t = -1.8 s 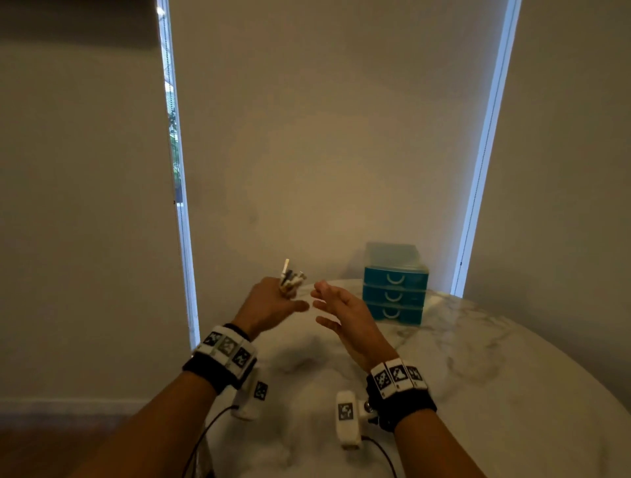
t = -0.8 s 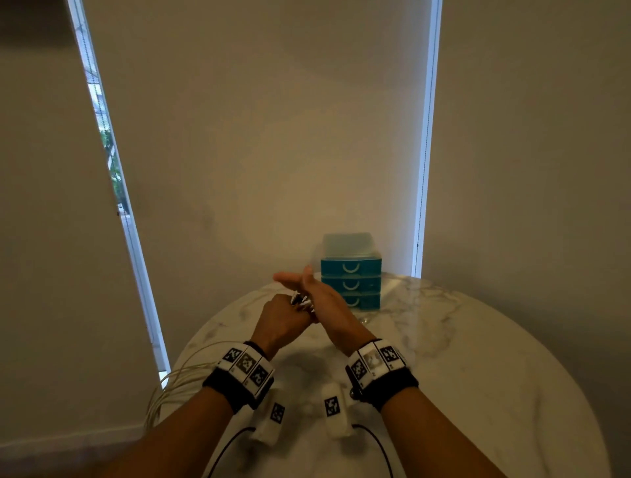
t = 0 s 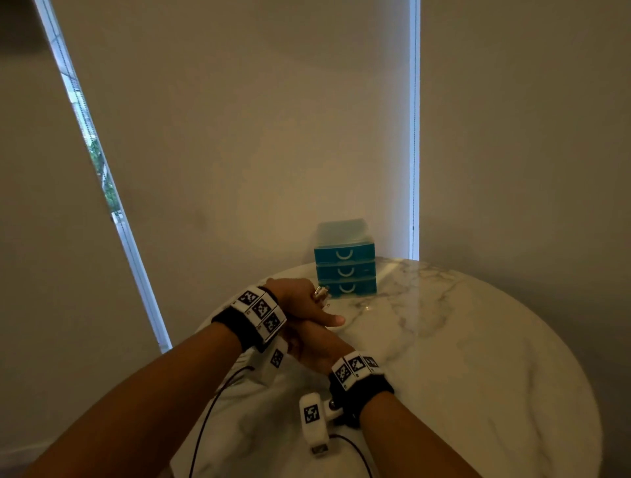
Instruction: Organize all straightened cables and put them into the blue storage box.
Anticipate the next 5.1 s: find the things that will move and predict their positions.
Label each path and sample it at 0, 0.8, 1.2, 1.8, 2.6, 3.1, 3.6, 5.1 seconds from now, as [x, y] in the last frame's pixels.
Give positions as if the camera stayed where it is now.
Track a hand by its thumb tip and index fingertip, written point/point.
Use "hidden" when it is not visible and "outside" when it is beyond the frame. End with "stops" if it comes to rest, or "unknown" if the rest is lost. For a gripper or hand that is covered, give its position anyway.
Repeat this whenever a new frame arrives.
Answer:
bundle of white and black cables: [319, 296] [232, 387] [228, 380] [235, 374] [237, 374] [237, 378] [228, 384] [288, 313]
left hand: [344, 316]/[312, 316] [345, 280]/[332, 313] [333, 321]/[315, 312] [330, 315]/[329, 297] [334, 312]/[310, 282] [326, 289]/[317, 282] [351, 294]/[353, 301] [290, 309]/[293, 321]
right hand: [279, 316]/[274, 311] [283, 322]/[281, 328] [273, 315]/[274, 327] [290, 319]/[282, 330] [294, 311]/[286, 321] [295, 318]/[285, 329] [306, 317]/[300, 320] [273, 278]/[287, 311]

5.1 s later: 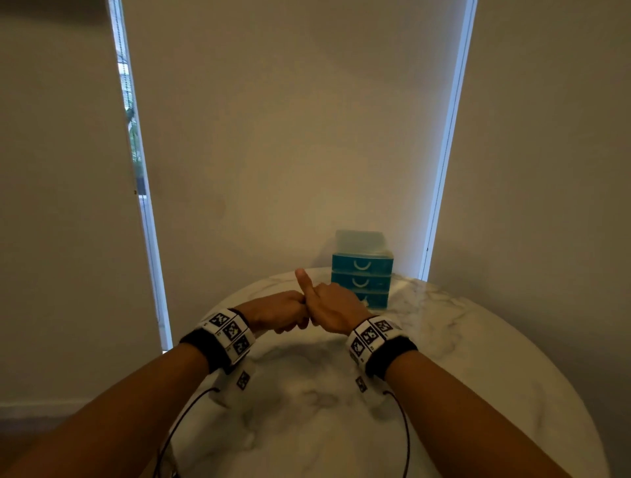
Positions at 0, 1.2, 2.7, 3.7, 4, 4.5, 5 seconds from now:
bundle of white and black cables: [306, 315] [365, 347] [387, 350] [324, 324] [322, 322] [326, 323] [320, 322]
left hand: [308, 311]/[310, 324] [357, 331]/[343, 346] [353, 326]/[321, 342] [288, 325]/[284, 327] [306, 283]/[304, 311] [243, 233]/[248, 233] [233, 280]/[219, 266]
right hand: [298, 278]/[303, 312] [420, 312]/[423, 314] [456, 350]/[466, 344] [354, 299]/[363, 321] [355, 297]/[364, 320] [362, 306]/[364, 320] [358, 300]/[363, 317]

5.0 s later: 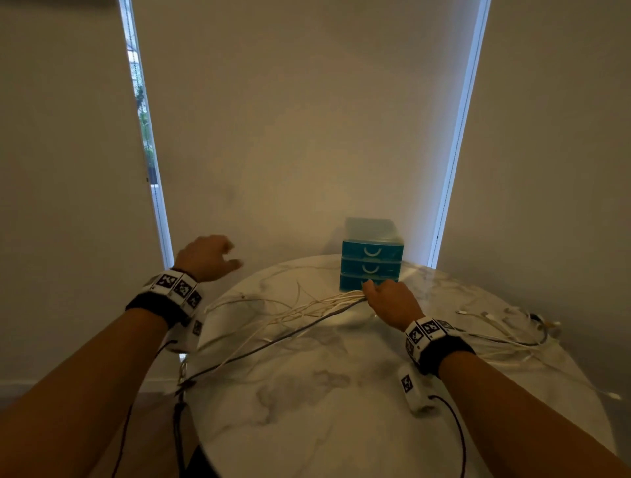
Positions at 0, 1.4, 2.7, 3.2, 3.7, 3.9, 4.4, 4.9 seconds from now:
bundle of white and black cables: [330, 306] [322, 273] [329, 287] [316, 286] [264, 303] [279, 300] [353, 274] [348, 272]
left hand: [246, 264]/[232, 250] [265, 253]/[237, 276] [305, 272]/[295, 283] [241, 265]/[237, 268] [349, 249]/[365, 280] [361, 253]/[350, 290] [346, 235]/[334, 258] [329, 234]/[333, 258]
right hand: [368, 284]/[373, 301] [395, 261]/[401, 277] [353, 298]/[357, 303] [402, 292]/[406, 301] [362, 278]/[366, 286] [369, 274]/[369, 288] [362, 273]/[361, 311] [361, 271]/[362, 304]

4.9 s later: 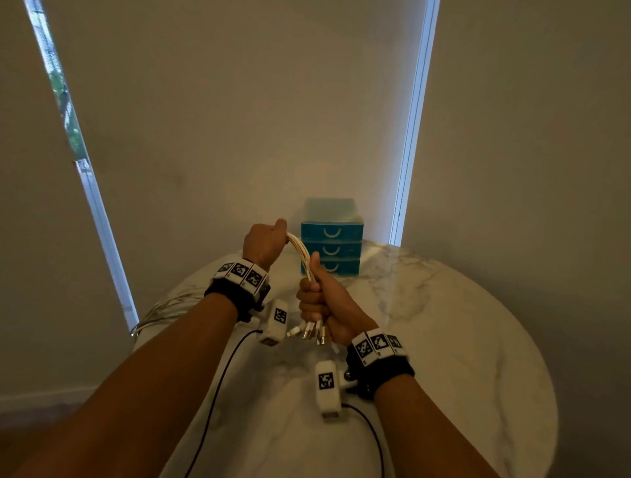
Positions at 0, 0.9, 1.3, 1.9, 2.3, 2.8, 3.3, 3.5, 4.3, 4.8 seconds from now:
bundle of white and black cables: [304, 256] [347, 257] [351, 272] [348, 273] [346, 283] [358, 282] [358, 283] [359, 290] [366, 288] [366, 286]
left hand: [282, 217]/[289, 242] [327, 225]/[332, 248] [367, 233]/[353, 257] [379, 235]/[358, 251] [389, 222]/[368, 253] [367, 279]/[342, 248] [339, 318]/[326, 324] [337, 323]/[330, 332] [320, 290]/[303, 312] [306, 292]/[289, 319]
right hand: [316, 254]/[318, 289] [329, 258]/[328, 272] [314, 279]/[321, 293] [322, 284]/[324, 295] [325, 292]/[324, 297] [349, 260]/[333, 281] [361, 259]/[352, 280] [352, 261]/[360, 289] [369, 257]/[365, 276] [360, 258]/[356, 282]

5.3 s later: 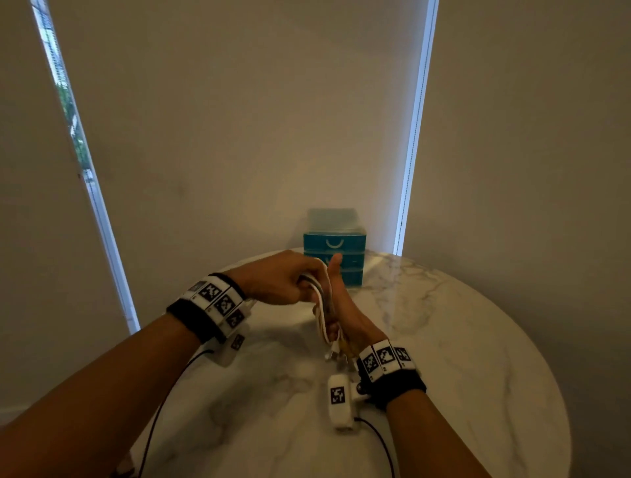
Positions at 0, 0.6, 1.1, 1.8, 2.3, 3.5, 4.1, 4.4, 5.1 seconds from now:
bundle of white and black cables: [323, 307] [324, 310] [332, 310] [338, 304] [333, 290] [340, 296] [364, 285] [371, 289] [398, 300]
left hand: [318, 299]/[325, 287] [317, 287]/[333, 264] [317, 286]/[328, 280] [333, 274]/[362, 279] [338, 255]/[356, 261] [352, 258]/[365, 268] [367, 313]/[369, 269] [340, 299]/[333, 314] [363, 296]/[339, 326]
right hand: [331, 258]/[307, 294] [313, 333]/[328, 329] [317, 331]/[330, 327] [313, 305]/[319, 321] [303, 280]/[310, 298] [317, 289]/[314, 305] [357, 271]/[346, 276] [372, 266]/[354, 285] [395, 265]/[399, 288]

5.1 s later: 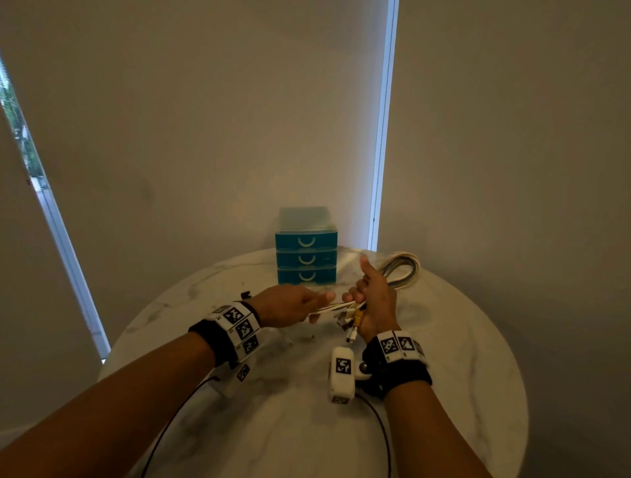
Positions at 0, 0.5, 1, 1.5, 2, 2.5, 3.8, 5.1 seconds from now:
bundle of white and black cables: [367, 294] [373, 291] [316, 303] [308, 302] [311, 300] [313, 297] [305, 305] [353, 289]
left hand: [333, 292]/[311, 323] [319, 317]/[306, 317] [323, 273]/[320, 268] [299, 284]/[318, 260] [304, 274]/[320, 273] [310, 281]/[344, 264] [312, 276]/[350, 274] [355, 280]/[341, 310]
right hand: [363, 259]/[367, 282] [361, 248]/[362, 289] [339, 250]/[293, 298] [298, 324]/[307, 317] [297, 314]/[298, 317] [282, 287]/[285, 279] [274, 298]/[273, 285] [341, 254]/[326, 258]

